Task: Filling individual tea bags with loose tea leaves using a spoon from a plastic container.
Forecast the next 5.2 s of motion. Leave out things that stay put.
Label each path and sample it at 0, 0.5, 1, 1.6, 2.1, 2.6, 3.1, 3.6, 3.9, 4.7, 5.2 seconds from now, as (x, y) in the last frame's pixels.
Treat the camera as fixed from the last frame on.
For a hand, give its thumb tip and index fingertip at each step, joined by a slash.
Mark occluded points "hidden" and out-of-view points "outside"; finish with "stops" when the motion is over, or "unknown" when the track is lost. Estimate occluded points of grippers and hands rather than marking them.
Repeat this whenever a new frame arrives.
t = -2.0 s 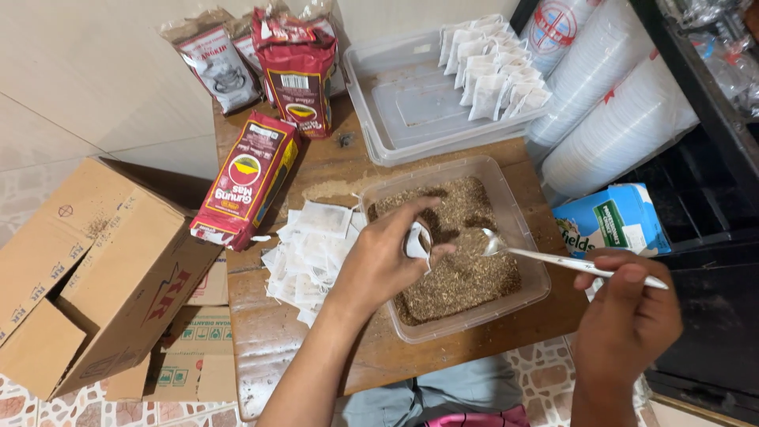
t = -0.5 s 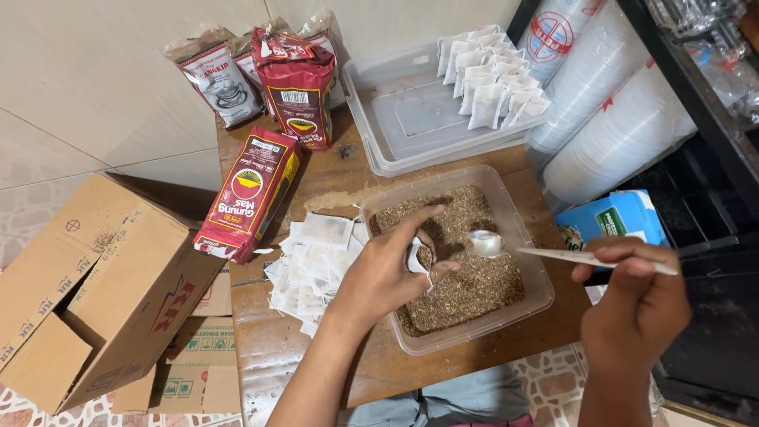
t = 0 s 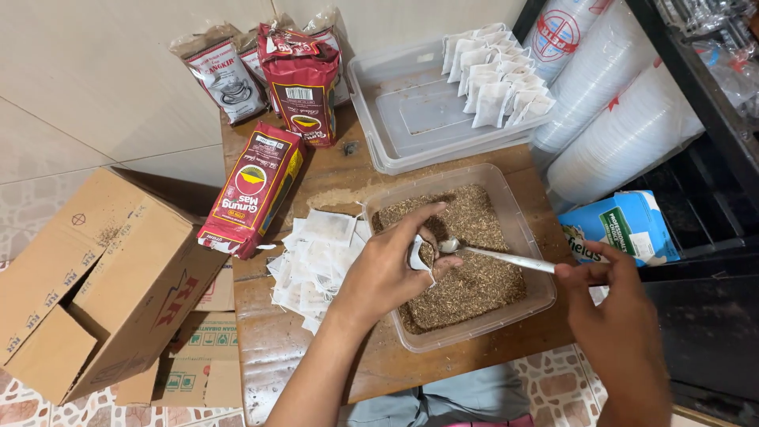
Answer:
long metal spoon: (512, 259) (500, 271) stops
white tea bag: (420, 254) (422, 251) (440, 245) (472, 255) (467, 257) (467, 259) (489, 244) (487, 248) (485, 252) (479, 260) (471, 267)
left hand: (456, 269)/(442, 205) (431, 268)/(440, 205) (456, 282)/(447, 200) (438, 250)/(454, 244) (452, 253)/(455, 244) (456, 258)/(454, 236) (445, 239)/(449, 220) (416, 234)/(416, 255) (429, 229)/(406, 251) (464, 266)/(466, 228) (466, 268)/(466, 257)
right hand: (564, 269)/(587, 247) (427, 278)/(439, 268) (464, 262)/(462, 255) (508, 256)/(488, 255) (502, 259)/(491, 259) (487, 262)/(488, 260) (509, 250)/(507, 249) (510, 252)/(513, 245) (510, 252)/(515, 243) (498, 271)/(501, 260) (476, 272)/(475, 265)

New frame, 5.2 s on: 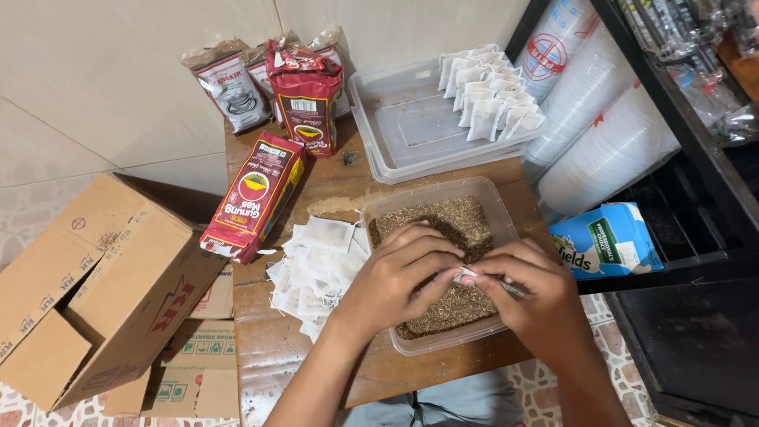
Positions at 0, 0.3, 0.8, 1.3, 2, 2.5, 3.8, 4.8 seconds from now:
white tea bag: (464, 274) (503, 251) (543, 258) (536, 269) (531, 263) (523, 247) (460, 257) (446, 251)
left hand: (459, 274)/(459, 264) (429, 243)/(433, 224) (426, 238)/(430, 225) (429, 240)/(432, 227) (428, 238)/(432, 224) (429, 238)/(436, 224) (474, 302)/(460, 231) (448, 267)/(448, 228)
right hand: (469, 279)/(468, 272) (523, 242)/(536, 240) (536, 239)/(541, 234) (545, 251)/(541, 252) (528, 247)/(526, 243) (513, 239)/(520, 234) (464, 262)/(472, 253) (459, 269)/(470, 259)

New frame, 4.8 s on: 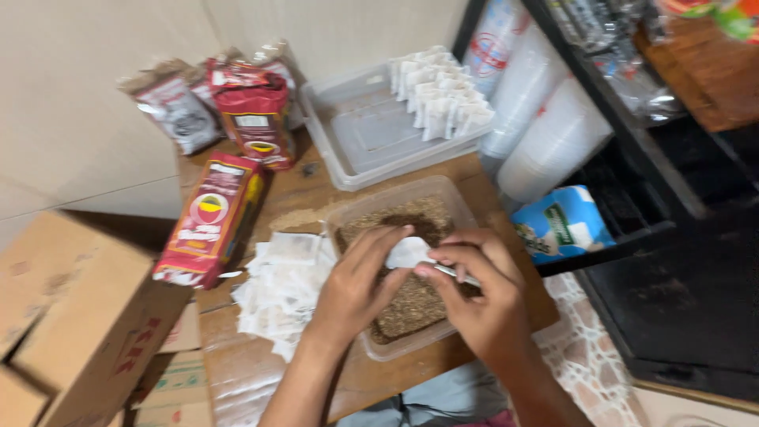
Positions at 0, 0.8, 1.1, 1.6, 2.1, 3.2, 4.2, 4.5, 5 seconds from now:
white tea bag: (408, 253) (408, 254) (410, 252) (407, 250) (407, 253) (406, 254) (393, 266) (393, 270) (393, 275)
left hand: (412, 268)/(408, 229) (416, 271)/(409, 234) (413, 269)/(406, 231) (411, 266)/(401, 229) (409, 264)/(402, 230) (410, 266)/(403, 232) (400, 270)/(399, 220) (400, 268)/(402, 224) (384, 273)/(403, 223)
right hand: (422, 269)/(432, 258) (423, 265)/(427, 245) (423, 272)/(428, 243) (425, 276)/(432, 247) (425, 271)/(430, 246) (427, 268)/(432, 253) (406, 280)/(409, 259) (413, 277)/(408, 265) (405, 281)/(398, 274)

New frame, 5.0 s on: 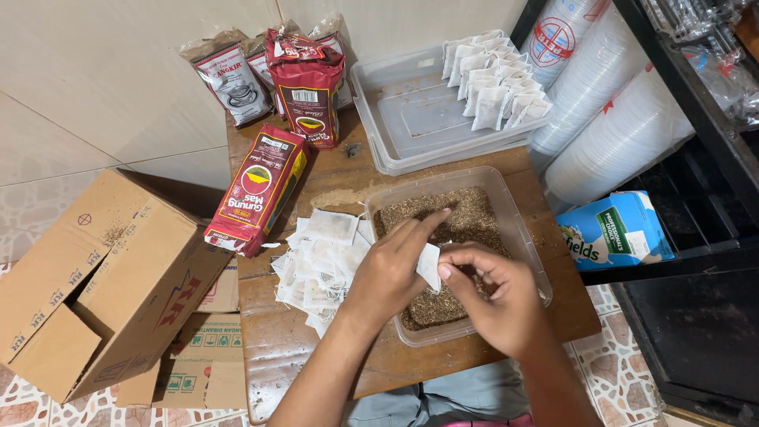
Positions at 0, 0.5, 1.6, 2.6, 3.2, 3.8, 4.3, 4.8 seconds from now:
long metal spoon: hidden hidden (488, 267) (493, 250) (482, 270) (488, 255) (547, 246) (541, 256)
white tea bag: (429, 264) (429, 264) (416, 229) (414, 239) (414, 239) (415, 240) (420, 242) (425, 244)
left hand: (419, 262)/(446, 213) (420, 258)/(445, 214) (420, 238)/(415, 197) (422, 240)/(421, 204) (423, 236)/(420, 205) (427, 237)/(422, 205) (431, 244)/(430, 214) (424, 260)/(435, 210)
right hand: (442, 272)/(435, 265) (448, 279)/(443, 260) (520, 275)/(544, 280) (518, 259)/(512, 249) (491, 290)/(496, 277) (492, 264)/(488, 259) (602, 251)/(591, 255) (615, 250)/(589, 261)

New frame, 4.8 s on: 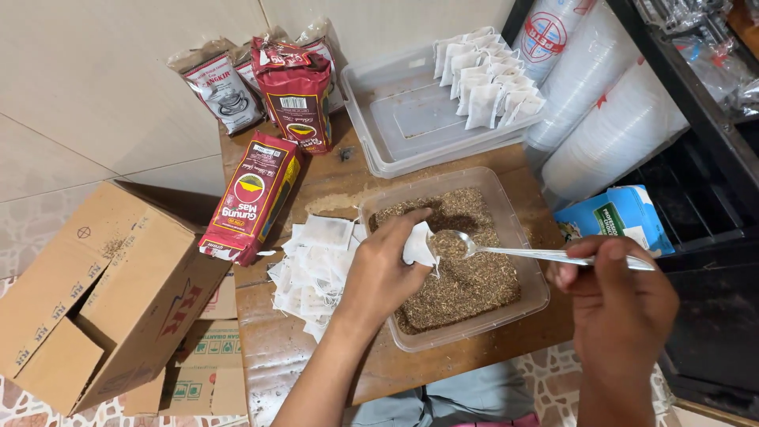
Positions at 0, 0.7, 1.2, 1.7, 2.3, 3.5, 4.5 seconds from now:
long metal spoon: (536, 254) (504, 244) (526, 224) (534, 240) (549, 230) (530, 251) (522, 264)
white tea bag: (420, 246) (438, 248) (442, 251) (436, 247) (414, 244) (420, 241) (420, 241)
left hand: (419, 261)/(428, 211) (435, 272)/(447, 214) (469, 306)/(452, 220) (455, 280)/(448, 247) (421, 249)/(426, 235) (405, 259)/(420, 225) (422, 251)/(417, 229)
right hand: (610, 247)/(585, 258) (530, 224)/(514, 258) (575, 197)/(542, 224) (587, 227)/(547, 253) (605, 231)/(572, 237) (601, 244)/(575, 258) (599, 310)/(564, 285)

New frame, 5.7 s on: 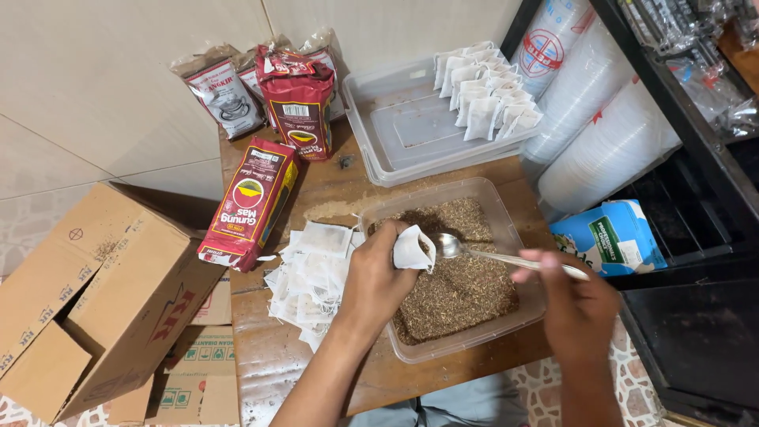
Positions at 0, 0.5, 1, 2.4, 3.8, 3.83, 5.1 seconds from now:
long metal spoon: (510, 259) (525, 263) (491, 285) (516, 287) (503, 290) (504, 290) (526, 281)
right hand: (549, 255)/(528, 250) (590, 260)/(560, 266) (560, 364)/(531, 329) (557, 293)/(538, 290) (578, 365)/(551, 326) (573, 364)/(546, 327) (571, 286)/(547, 284)

